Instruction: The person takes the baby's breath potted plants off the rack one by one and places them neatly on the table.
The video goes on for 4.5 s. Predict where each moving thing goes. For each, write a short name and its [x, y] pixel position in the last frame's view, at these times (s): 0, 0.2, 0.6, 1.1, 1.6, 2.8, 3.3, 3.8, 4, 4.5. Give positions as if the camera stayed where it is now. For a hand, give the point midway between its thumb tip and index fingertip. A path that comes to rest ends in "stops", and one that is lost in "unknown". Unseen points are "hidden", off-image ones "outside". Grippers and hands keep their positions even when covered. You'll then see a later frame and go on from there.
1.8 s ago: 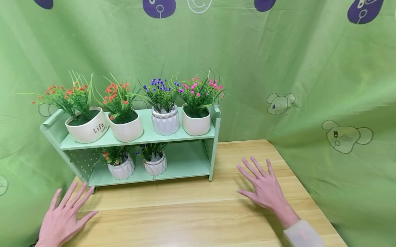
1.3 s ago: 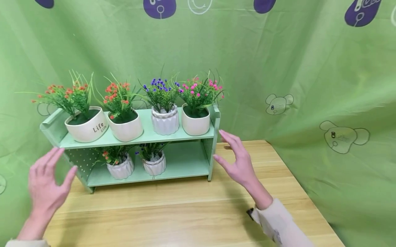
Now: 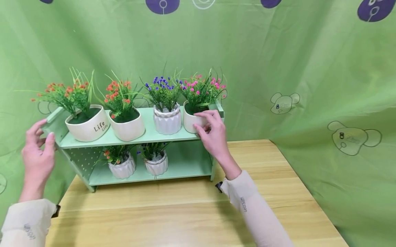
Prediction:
pink flowers in smooth white pot: [198, 110] [198, 110] [198, 110] [199, 112] [203, 121] [209, 168] [222, 173] [246, 158] [249, 152] [244, 144]
right hand: [204, 120] [204, 120] [205, 121] [208, 124] [213, 134] [226, 185] [238, 188] [258, 172] [260, 164] [254, 154]

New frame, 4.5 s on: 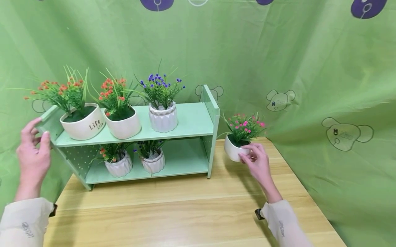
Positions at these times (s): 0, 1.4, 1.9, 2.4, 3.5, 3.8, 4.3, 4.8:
pink flowers in smooth white pot: [239, 141] [228, 147] stops
right hand: [250, 151] [237, 155] [235, 156] [234, 156] [198, 121] [180, 113] [175, 114] [176, 114]

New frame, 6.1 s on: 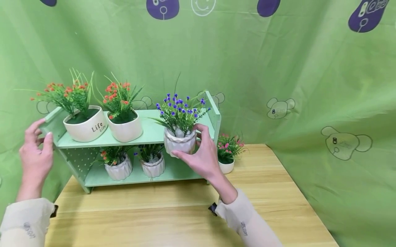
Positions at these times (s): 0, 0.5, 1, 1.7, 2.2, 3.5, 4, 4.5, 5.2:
purple flowers in ribbed white pot: [180, 130] [189, 153] [198, 163] [233, 155] [254, 149] [257, 139] [255, 147] [254, 151] [253, 153]
right hand: [194, 138] [203, 162] [211, 171] [244, 165] [263, 158] [265, 147] [264, 153] [263, 157] [263, 159]

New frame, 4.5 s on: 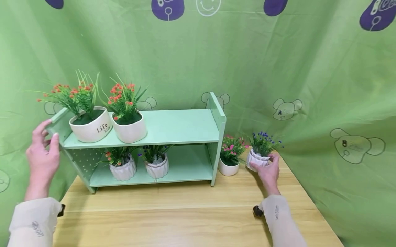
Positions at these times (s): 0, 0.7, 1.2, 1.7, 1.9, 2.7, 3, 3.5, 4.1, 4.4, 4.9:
right hand: [268, 159] [269, 161] [269, 161] [268, 162] [269, 162] [269, 162] [274, 154] [268, 135] [195, 120] [166, 119] [145, 120]

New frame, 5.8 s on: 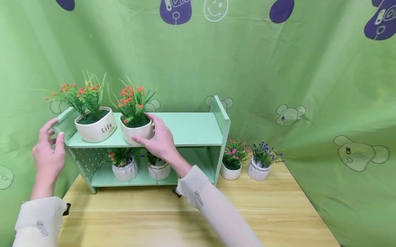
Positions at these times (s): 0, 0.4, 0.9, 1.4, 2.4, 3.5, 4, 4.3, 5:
orange flowers in plain white pot: [136, 119] [149, 120] [155, 125] [163, 135] [197, 162] [234, 171] [240, 176] [241, 183] [240, 188]
right hand: [152, 124] [163, 126] [170, 131] [179, 142] [214, 172] [250, 183] [254, 185] [254, 189] [254, 193]

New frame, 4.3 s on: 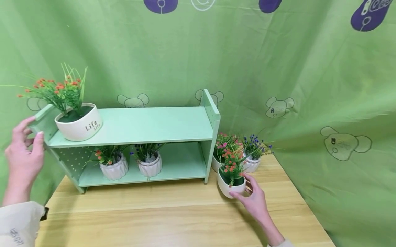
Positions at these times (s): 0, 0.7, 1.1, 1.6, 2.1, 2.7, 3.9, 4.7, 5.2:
orange flowers in plain white pot: [232, 176] [232, 180] [232, 184] stops
orange flowers in white 'Life' pot: [74, 112] [74, 112] [74, 112] [74, 112] [74, 112] [74, 112] [74, 112] [79, 113] [86, 114]
right hand: [245, 181] [245, 185] [245, 188] [245, 188] [246, 188] [258, 175] [110, 123] [98, 125] [104, 127]

